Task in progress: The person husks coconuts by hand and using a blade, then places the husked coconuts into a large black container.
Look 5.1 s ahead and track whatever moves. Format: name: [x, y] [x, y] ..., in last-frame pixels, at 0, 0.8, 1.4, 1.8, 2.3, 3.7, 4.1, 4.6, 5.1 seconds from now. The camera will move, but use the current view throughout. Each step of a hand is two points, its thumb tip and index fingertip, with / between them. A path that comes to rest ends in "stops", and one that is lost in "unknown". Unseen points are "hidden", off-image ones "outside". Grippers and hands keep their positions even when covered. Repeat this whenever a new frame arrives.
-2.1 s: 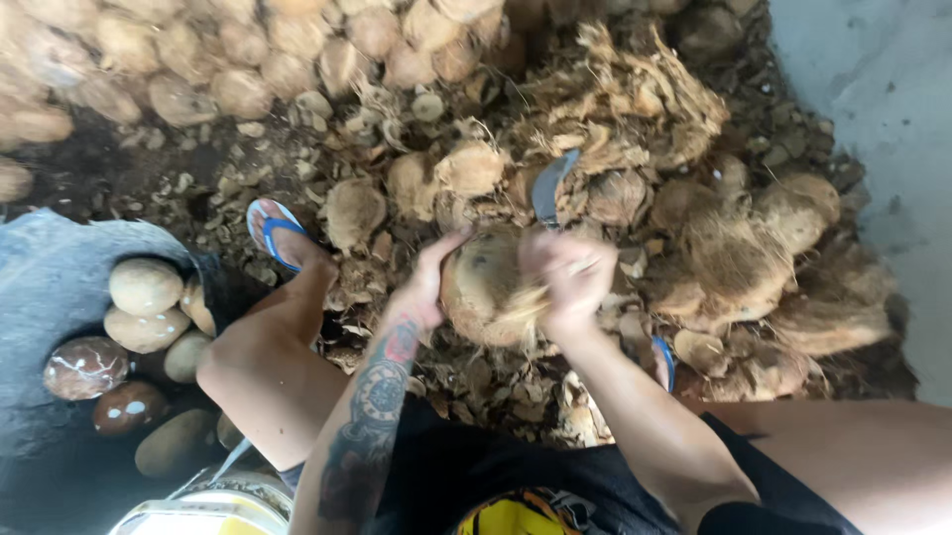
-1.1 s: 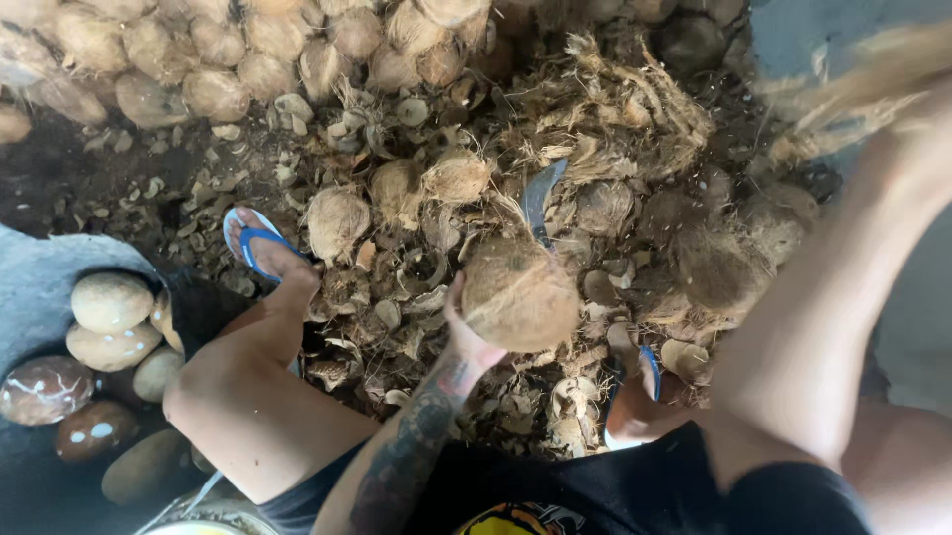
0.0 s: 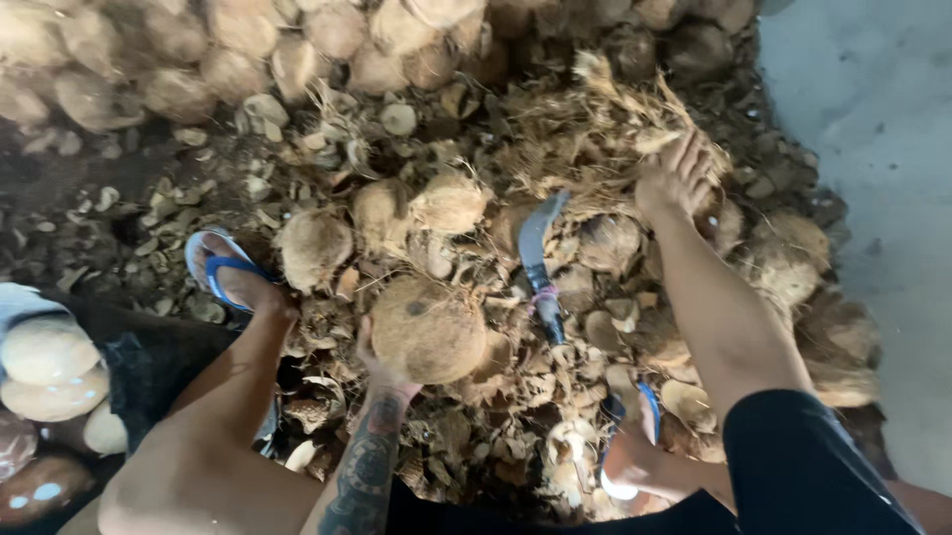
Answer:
brown coconut: [427, 328] [399, 344] [426, 347] [428, 353] [421, 339] [422, 342] [411, 339] [426, 355] [414, 352]
curved machete: [535, 260] [527, 283] [521, 531] outside outside [485, 496] [479, 453] outside outside
clump of coconut husk fibre: [662, 137] [674, 188] stops
left hand: [363, 324]/[404, 301] [324, 331]/[376, 300] [374, 336]/[408, 319] [385, 343]/[415, 326] [375, 332]/[404, 314] [367, 329]/[403, 313] [367, 332]/[403, 312] [376, 337]/[414, 326] [358, 331]/[399, 317]
right hand: [653, 155]/[680, 130] [526, 312]/[542, 291] [508, 476]/[514, 480] [472, 465]/[478, 469] outside [499, 490]/[510, 510] [504, 462]/[513, 461] [538, 503]/[538, 500] [560, 518]/[557, 519]

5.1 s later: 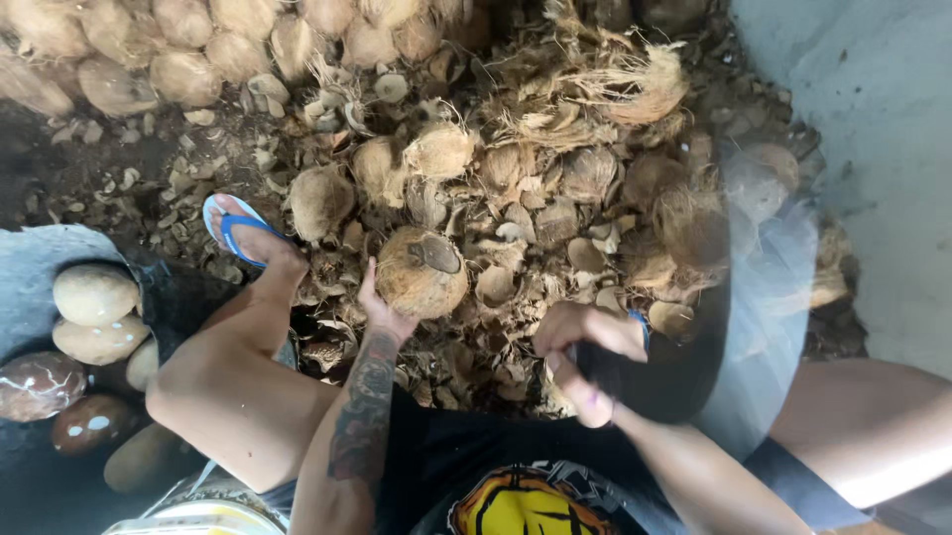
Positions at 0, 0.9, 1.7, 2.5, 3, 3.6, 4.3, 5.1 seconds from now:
brown coconut: [421, 273] [405, 267] [428, 261] [396, 259] [428, 261] [416, 253] [425, 241] [417, 245]
curved machete: [729, 342] [504, 295] [707, 399] [492, 302] [518, 318] [514, 286] [507, 305] [528, 262]
left hand: [369, 252]/[406, 244] [356, 251]/[382, 237] [374, 256]/[403, 246] [359, 238]/[385, 222] [379, 254]/[398, 239] [366, 242]/[396, 223] [369, 236]/[408, 221] [371, 242]/[404, 229]
right hand: [550, 351]/[548, 356] [518, 352]/[534, 387] [518, 350]/[517, 352] [507, 364]/[516, 380] [512, 362]/[520, 374] [521, 344]/[533, 374] [483, 372]/[486, 352] [527, 316]/[530, 331]

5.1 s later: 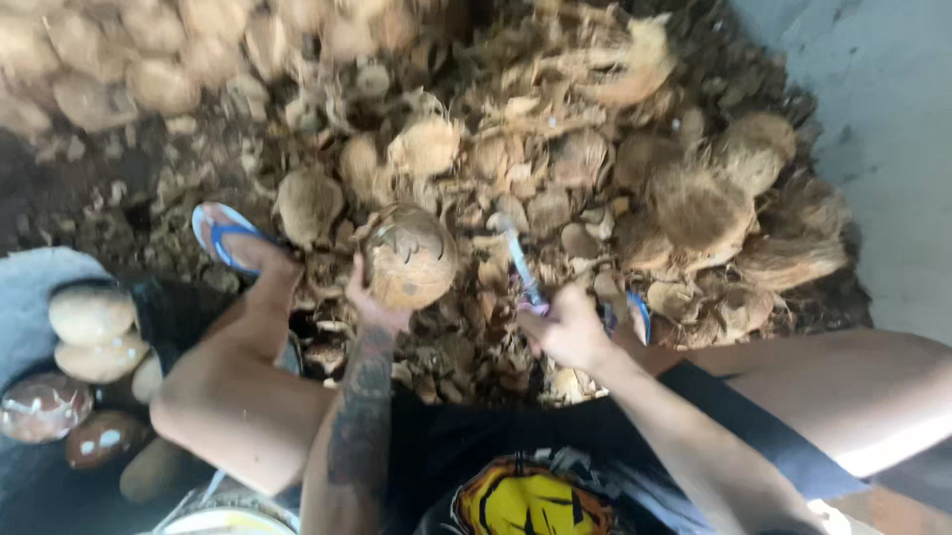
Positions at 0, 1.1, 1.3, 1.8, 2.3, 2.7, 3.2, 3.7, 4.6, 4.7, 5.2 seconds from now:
brown coconut: [409, 257] [408, 296] [415, 286] [410, 274] [404, 268] [403, 287] [395, 304] [409, 291] [406, 278] [406, 259] [396, 249]
curved machete: [521, 267] [492, 295] [737, 431] [640, 336] [566, 281] [492, 300] [501, 319] [507, 334] [517, 297] [566, 260] [488, 286]
left hand: [363, 257]/[395, 241] [355, 267]/[392, 258] [360, 268]/[401, 259] [352, 266]/[384, 253] [351, 262]/[386, 253] [362, 269]/[395, 258] [364, 264]/[401, 250] [355, 269]/[392, 254] [361, 257]/[380, 245] [367, 257]/[381, 248] [357, 256]/[366, 241]
right hand: [524, 322]/[527, 337] [520, 347]/[532, 354] [538, 358]/[532, 362] [527, 364]/[533, 368] [530, 359]/[534, 360] [519, 370]/[526, 359] [517, 379]/[526, 379] [509, 379]/[516, 389] [522, 353]/[529, 373] [521, 350]/[533, 364] [493, 359]/[500, 356]

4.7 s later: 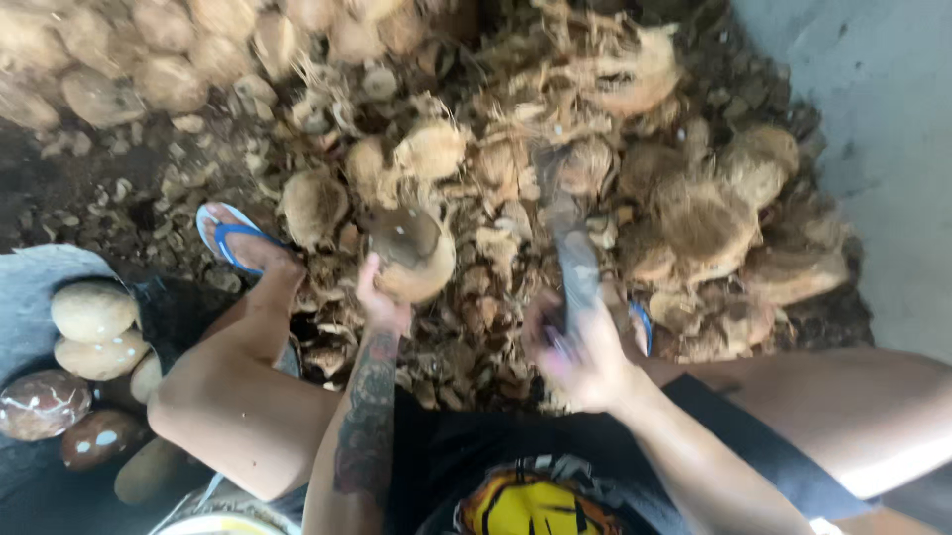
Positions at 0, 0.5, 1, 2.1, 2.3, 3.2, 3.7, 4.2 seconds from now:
brown coconut: [411, 254] [401, 245] [409, 263] [406, 251] [414, 271] [410, 276] [392, 280] [430, 277]
curved machete: [573, 260] [494, 284] [515, 300] [515, 289] [649, 416] [532, 276] [523, 309] [529, 329]
left hand: [372, 252]/[386, 243] [362, 250]/[371, 235] [363, 258]/[384, 241] [362, 254]/[397, 248] [364, 263]/[397, 256] [355, 267]/[385, 259] [330, 260]/[366, 240] [380, 260]/[406, 253]
right hand: [525, 349]/[537, 363] [496, 357]/[503, 355] [505, 339]/[516, 365] [519, 354]/[529, 362] [516, 359]/[515, 354] [523, 363]/[531, 375] [519, 353]/[524, 385] [515, 367]/[526, 393]

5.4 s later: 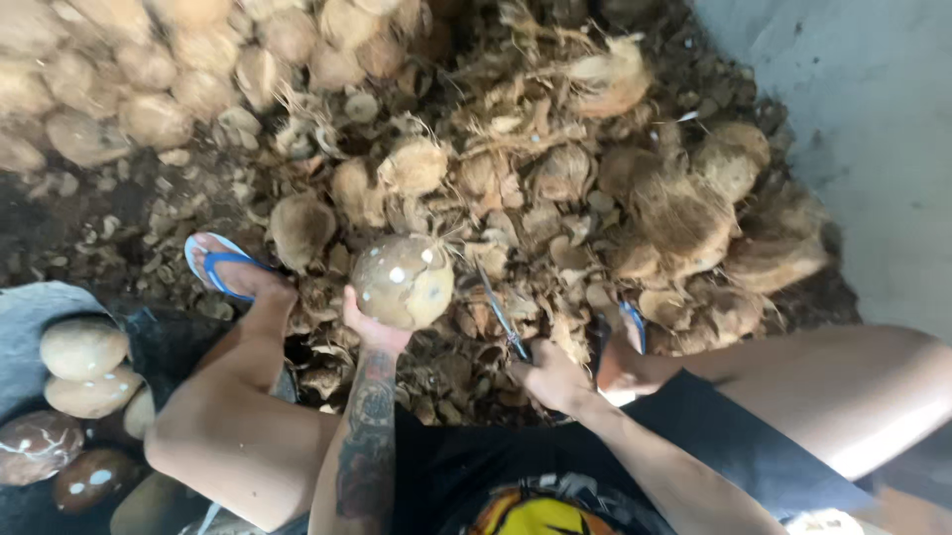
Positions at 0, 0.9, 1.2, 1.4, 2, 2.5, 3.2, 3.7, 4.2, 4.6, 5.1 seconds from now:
brown coconut: [403, 281] [424, 281] [413, 290] [400, 289] [405, 291] [421, 284] [430, 284] [412, 274] [403, 268] [408, 271] [405, 276]
curved machete: [500, 315] [522, 254] [639, 361] [512, 315] [485, 309] [713, 459] [786, 413] [575, 271] [514, 298] [503, 330] [499, 337]
left hand: [348, 274]/[378, 253] [365, 270]/[395, 260] [362, 272]/[394, 265] [346, 269]/[378, 262] [353, 291]/[388, 275] [368, 283]/[394, 274] [387, 277]/[416, 263] [365, 270]/[388, 257] [348, 263]/[377, 250] [352, 268]/[383, 260] [355, 274]/[387, 263]
right hand: [507, 368]/[523, 395] [491, 321]/[499, 349] [512, 357]/[511, 343] [508, 370]/[519, 388] [506, 386]/[508, 390] [523, 377]/[518, 378] [569, 359]/[586, 365] [514, 351]/[523, 365] [505, 350]/[517, 371] [500, 372]/[507, 381] [491, 369]/[501, 371]

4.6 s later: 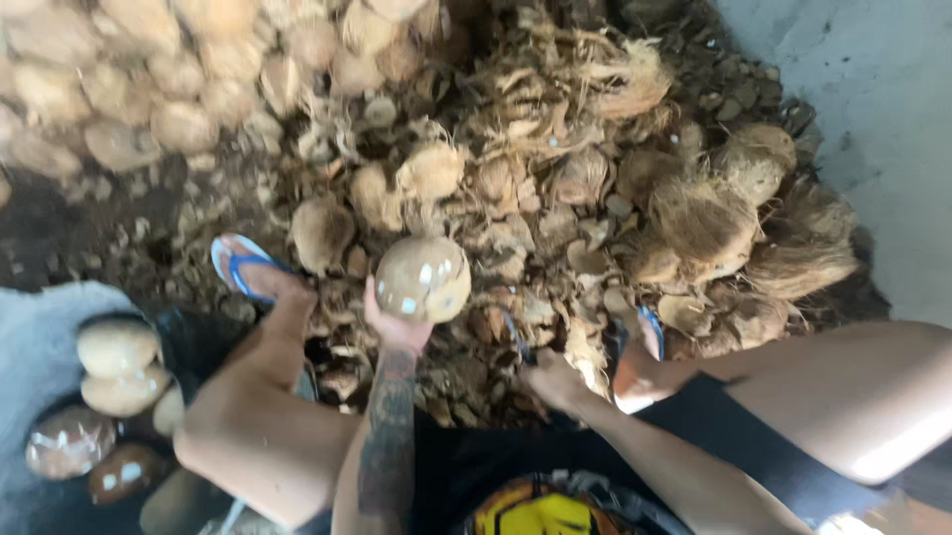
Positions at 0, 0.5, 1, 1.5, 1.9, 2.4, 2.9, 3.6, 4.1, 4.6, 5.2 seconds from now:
brown coconut: [422, 279] [420, 284] [421, 287] [426, 289] [417, 285] [415, 280] [401, 268] [416, 291] [427, 306] [435, 285] [444, 305]
curved machete: [518, 337] [514, 345] [474, 317] [567, 334] [609, 318] [549, 303] [520, 276] [592, 281] [491, 328] [574, 370] [503, 323]
left hand: [367, 277]/[397, 268] [370, 283]/[401, 271] [369, 291]/[399, 279] [379, 286]/[404, 276] [368, 286]/[398, 272] [368, 287]/[392, 274] [361, 283]/[395, 264] [359, 280]/[394, 261] [384, 286]/[408, 278] [390, 287]/[424, 273] [400, 281]/[420, 275]
right hand: [515, 380]/[522, 389] [506, 377]/[516, 379] [510, 378]/[516, 380] [531, 377]/[507, 352] [516, 370]/[518, 369] [518, 390]/[523, 397] [519, 380]/[531, 398] [545, 395]/[557, 396] [540, 389]/[541, 388] [556, 418]/[560, 471] [525, 392]/[541, 410]

